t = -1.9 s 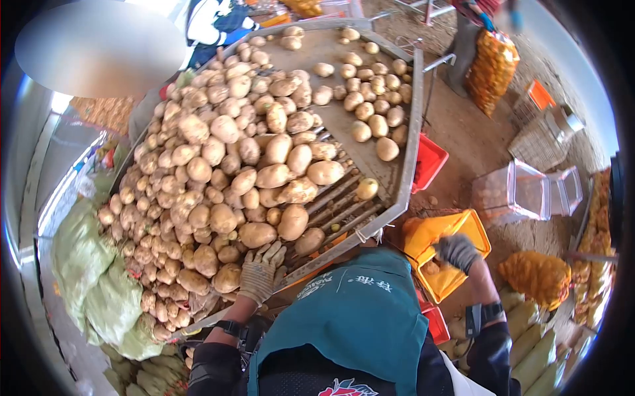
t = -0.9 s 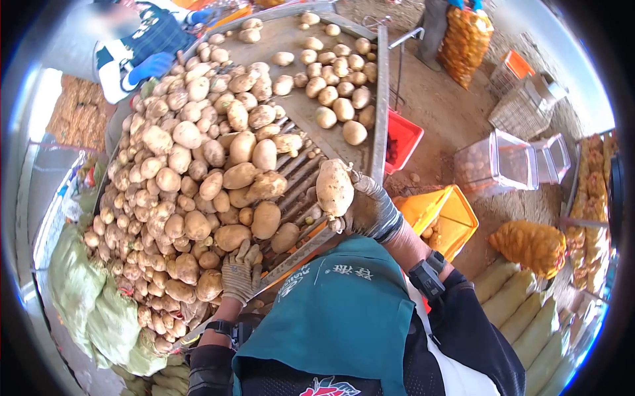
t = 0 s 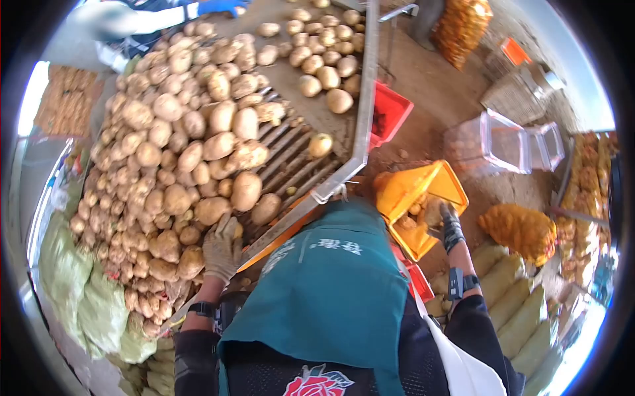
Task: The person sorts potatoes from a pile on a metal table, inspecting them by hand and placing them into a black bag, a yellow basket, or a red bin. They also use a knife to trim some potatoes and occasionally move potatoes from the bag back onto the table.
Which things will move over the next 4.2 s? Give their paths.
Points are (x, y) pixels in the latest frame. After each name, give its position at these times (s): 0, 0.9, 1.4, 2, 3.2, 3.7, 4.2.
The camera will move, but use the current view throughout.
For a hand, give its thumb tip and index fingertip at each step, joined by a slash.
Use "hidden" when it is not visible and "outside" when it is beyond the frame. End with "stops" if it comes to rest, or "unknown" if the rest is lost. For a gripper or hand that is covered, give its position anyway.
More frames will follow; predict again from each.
large smooth oval potato: (245, 191) (248, 194) (264, 177) (307, 172) (238, 257) (197, 285) (211, 273)
left hand: (239, 240)/(231, 218) (238, 242)/(231, 219) (239, 241)/(233, 218) (239, 241)/(231, 218) (247, 275)/(197, 234) (201, 314)/(181, 254) (216, 296)/(195, 248)
right hand: (442, 202)/(446, 203) (255, 193)/(238, 185) (268, 194)/(270, 163) (339, 157)/(299, 163) (225, 245)/(236, 250) (197, 283)/(209, 279) (213, 269)/(225, 267)

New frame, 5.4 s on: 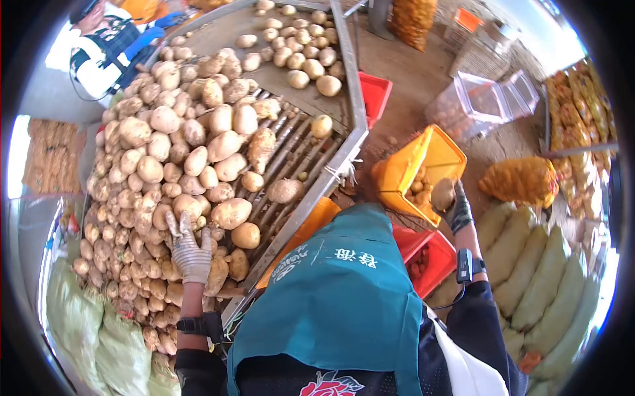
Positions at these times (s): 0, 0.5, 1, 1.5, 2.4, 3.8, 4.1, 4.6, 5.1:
plump oval potato: (221, 119) (221, 119) (219, 128) (308, 107) (310, 121) (420, 190) hidden hidden hidden
long smooth potato: (226, 146) (226, 146) (226, 151) (275, 127) (275, 127) (275, 127) (275, 127) (271, 126) (319, 101)
knobbly muddy potato: (261, 148) (261, 148) (261, 148) (261, 148) (261, 148) (261, 148) (261, 148) (270, 163) (348, 67)
left hand: (205, 231)/(184, 211) (204, 226)/(184, 222) (205, 230)/(191, 230) (205, 229)/(190, 232) (204, 226)/(187, 231) (219, 209)/(199, 183) (205, 229)/(186, 209) (207, 227)/(195, 227) (205, 231)/(194, 219)
right hand: (458, 180)/(445, 183) (361, 90)/(358, 94) (230, 154)/(214, 131) (331, 132)/(318, 115) (315, 79)/(286, 101) (443, 175)/(420, 170) (435, 160)/(438, 154) (280, 153)/(263, 147) (361, 64)/(335, 70)

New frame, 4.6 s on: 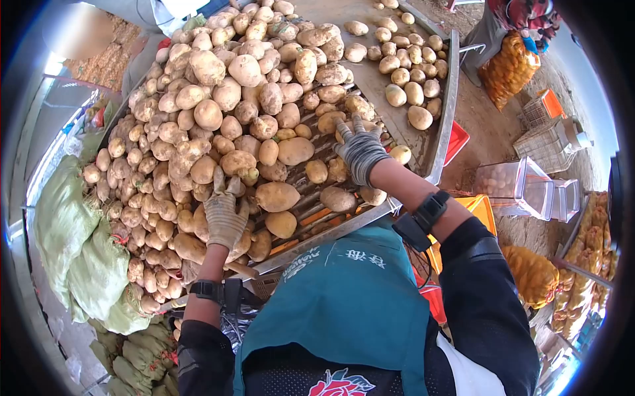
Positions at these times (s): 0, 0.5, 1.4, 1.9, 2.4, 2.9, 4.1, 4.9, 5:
long smooth potato: (353, 131) (415, 138) hidden hidden hidden hidden hidden hidden hidden
knobbly muddy potato: (339, 168) (455, 128) (480, 236) hidden hidden hidden hidden hidden hidden
broad tan potato: (295, 150) (295, 150) (295, 150) (295, 150) (290, 151) (363, 159) (301, 200) (197, 258) (199, 273)
left hand: (246, 198)/(233, 193) (242, 202)/(236, 184) (239, 202)/(230, 176) (244, 200)/(228, 198) (244, 200)/(231, 200) (244, 197)/(235, 188) (240, 201)/(237, 183) (195, 270)/(182, 233) (193, 282)/(182, 250)
right hand: (352, 163)/(337, 147) (474, 132)/(444, 118) (478, 231)/(482, 232) (493, 175)/(495, 168) (295, 164)/(283, 137) (380, 168)/(360, 128) (285, 190)/(285, 183) (189, 268)/(191, 234) (186, 266)/(191, 245)

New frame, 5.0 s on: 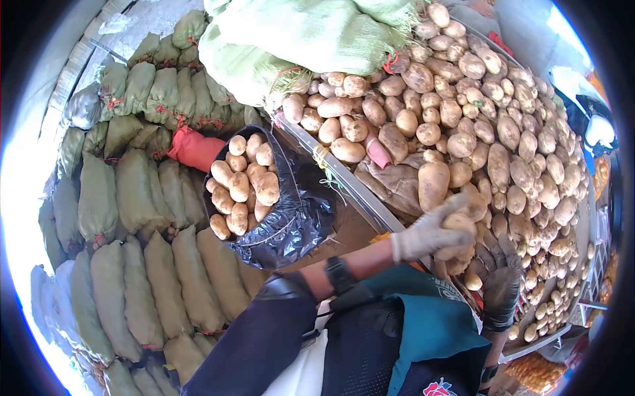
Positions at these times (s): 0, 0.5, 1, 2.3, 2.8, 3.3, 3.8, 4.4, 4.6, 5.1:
broad tan potato: (457, 234) (340, 125) (337, 120) (333, 124) stops
very large elongated potato: (434, 185) (434, 185) (434, 185) (443, 239) (438, 267) (454, 273) (448, 278) (457, 287) (455, 297) (513, 299)
left hand: (466, 241)/(465, 199) (349, 131)/(332, 94) (348, 122)/(338, 93) (453, 233)/(471, 216) (436, 291)/(471, 244) (462, 287)/(483, 252) (446, 298)/(469, 272) (462, 308)/(477, 285) (450, 317)/(467, 288) (528, 311)/(530, 291)
right hand: (519, 264)/(501, 234) (513, 280)/(505, 268) (497, 280)/(505, 274) (473, 226)/(482, 211) (464, 256)/(469, 251) (509, 260)/(489, 266) (483, 258)/(475, 256) (490, 269)/(484, 257) (493, 270)/(487, 262) (523, 312)/(522, 297)

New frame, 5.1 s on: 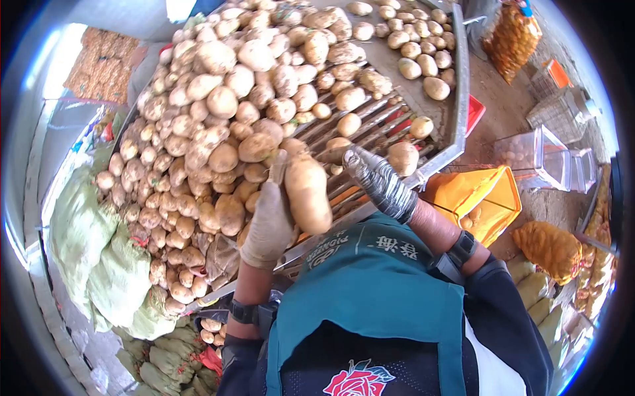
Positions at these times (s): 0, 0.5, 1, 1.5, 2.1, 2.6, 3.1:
very large elongated potato: (308, 194) (486, 182) (486, 214) hidden hidden hidden hidden
left hand: (307, 193)/(306, 159) (328, 184)/(325, 160) (324, 178)/(319, 151) (328, 173)/(322, 147) (325, 171)/(319, 144) (280, 173)/(276, 150) (236, 252)/(225, 230)
right hand: (343, 164)/(330, 154) (508, 173)/(480, 163) (480, 220)/(493, 212) (491, 206)/(495, 203) (490, 209)/(492, 210) (471, 227)/(472, 222) (292, 201)/(295, 167)

